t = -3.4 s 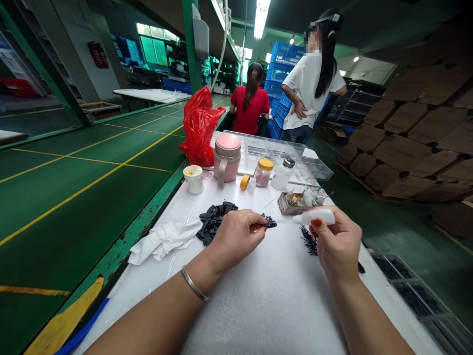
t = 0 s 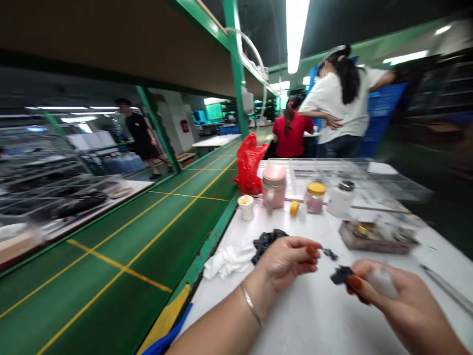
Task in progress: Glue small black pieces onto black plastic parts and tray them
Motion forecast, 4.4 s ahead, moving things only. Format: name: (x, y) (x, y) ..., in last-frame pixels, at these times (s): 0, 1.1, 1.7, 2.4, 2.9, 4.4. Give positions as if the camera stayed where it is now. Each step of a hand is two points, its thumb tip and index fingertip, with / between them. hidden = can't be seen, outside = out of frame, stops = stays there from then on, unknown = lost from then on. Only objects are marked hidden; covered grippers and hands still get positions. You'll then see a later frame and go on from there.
left hand: (322, 255)/(319, 250) (334, 263)/(327, 260) (336, 267)/(325, 259) (337, 268)/(329, 261) (337, 269)/(327, 263) (343, 280)/(328, 269)

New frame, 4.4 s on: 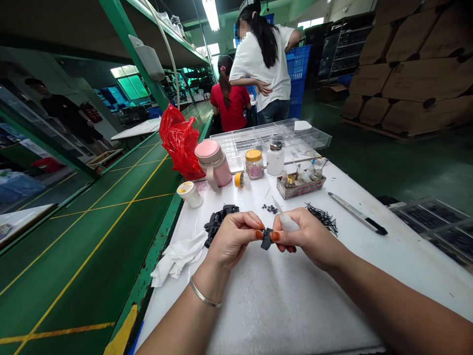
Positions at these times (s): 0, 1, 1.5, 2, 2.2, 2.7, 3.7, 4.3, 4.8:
small white glue bottle: (287, 222) (290, 230) (288, 229) (287, 225) (290, 225) (289, 227) (283, 227) (284, 228) (290, 236)
black plastic part: (267, 239) (265, 237) (265, 243) (266, 242) (267, 242) (265, 243) (265, 247) (258, 239) (258, 235)
left hand: (269, 235)/(258, 231) (265, 235)/(256, 229) (267, 243)/(258, 234) (267, 240)/(256, 234) (266, 240)/(256, 234) (263, 238)/(254, 235) (266, 247)/(255, 238) (258, 232)/(252, 229) (256, 231)/(250, 227)
right hand: (266, 237)/(279, 243) (269, 236)/(280, 248) (264, 244)/(281, 250) (264, 242)/(280, 247) (266, 242)/(280, 248) (267, 244)/(278, 250) (264, 243)/(278, 251) (263, 241)/(267, 247) (267, 237)/(268, 244)

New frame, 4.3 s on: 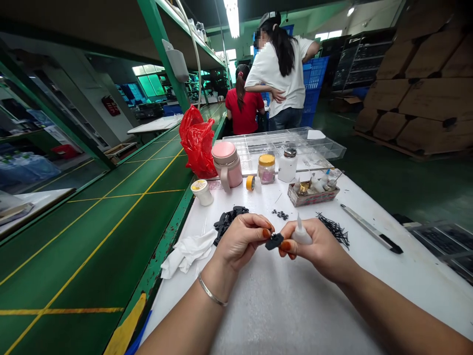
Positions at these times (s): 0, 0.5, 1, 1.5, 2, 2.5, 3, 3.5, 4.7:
small white glue bottle: (301, 234) (307, 242) (307, 239) (307, 231) (307, 231) (309, 230) (307, 229) (306, 228) (315, 225)
black plastic part: (274, 242) (274, 237) (276, 235) (278, 239) (278, 239) (280, 239) (280, 239) (280, 241) (285, 229)
left hand: (275, 234)/(268, 231) (273, 233)/(266, 229) (274, 232)/(267, 227) (275, 230)/(271, 227) (276, 228)/(271, 225) (277, 229)/(271, 225) (280, 233)/(270, 233) (280, 236)/(270, 233) (286, 237)/(282, 220)
right hand: (279, 244)/(281, 251) (283, 241)/(283, 247) (282, 240)/(285, 248) (283, 240)/(289, 249) (284, 240)/(290, 250) (286, 239)/(290, 250) (286, 239)/(293, 250) (285, 239)/(294, 252) (291, 228)/(297, 240)

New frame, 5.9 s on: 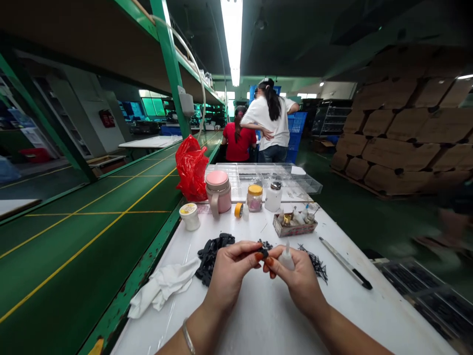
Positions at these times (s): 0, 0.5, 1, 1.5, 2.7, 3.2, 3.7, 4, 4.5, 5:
small white glue bottle: (286, 258) (284, 264) (285, 263) (285, 262) (283, 261) (285, 259) (288, 265) (289, 272) (284, 274) (285, 272)
black plastic part: (264, 252) (258, 258) (259, 260) (259, 260) (259, 262) (261, 260) (262, 261) (262, 264) (258, 263) (258, 264)
left hand: (263, 254)/(262, 248) (257, 247)/(260, 252) (255, 245)/(260, 251) (257, 248)/(262, 255) (255, 247)/(256, 245) (256, 249)/(257, 246) (260, 251)/(261, 252) stops
right hand: (264, 258)/(266, 270) (264, 262)/(265, 274) (263, 262)/(267, 276) (265, 262)/(268, 276) (264, 262)/(268, 276) (266, 260)/(269, 274) (269, 262)/(270, 275) (269, 264)/(270, 276) (266, 270)/(267, 278) (265, 266)/(267, 280)

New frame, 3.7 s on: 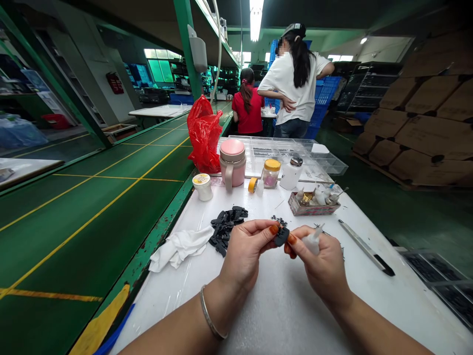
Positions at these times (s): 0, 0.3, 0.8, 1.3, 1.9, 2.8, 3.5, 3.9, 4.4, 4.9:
small white glue bottle: (311, 243) (312, 250) (304, 251) (305, 249) (307, 249) (315, 247) stops
right hand: (289, 237)/(288, 250) (288, 240)/(288, 251) (284, 245)/(284, 252) (283, 241)/(284, 254) (287, 239)/(286, 253) (293, 241)/(294, 257) stops

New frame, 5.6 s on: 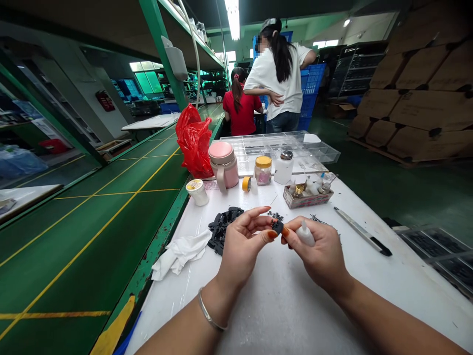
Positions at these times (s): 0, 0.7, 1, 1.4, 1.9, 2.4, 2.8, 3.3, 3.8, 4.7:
small white glue bottle: (305, 235) (301, 242) (300, 241) (299, 240) (299, 239) (302, 244) (296, 237) stops
left hand: (278, 229)/(272, 212) (276, 231)/(273, 222) (275, 233)/(276, 225) (276, 232)/(276, 223) (276, 231)/(276, 224) (279, 235)/(278, 228) (272, 229)/(264, 205) (274, 230)/(262, 203) (277, 230)/(272, 219) (278, 232)/(271, 220)
right hand: (283, 230)/(284, 244) (283, 237)/(279, 244) (282, 237)/(281, 245) (280, 235)/(281, 244) (281, 234)/(281, 243) (283, 238)/(282, 244) (277, 232)/(275, 235) (278, 233)/(277, 240) (278, 233)/(278, 241) (276, 236)/(279, 245)

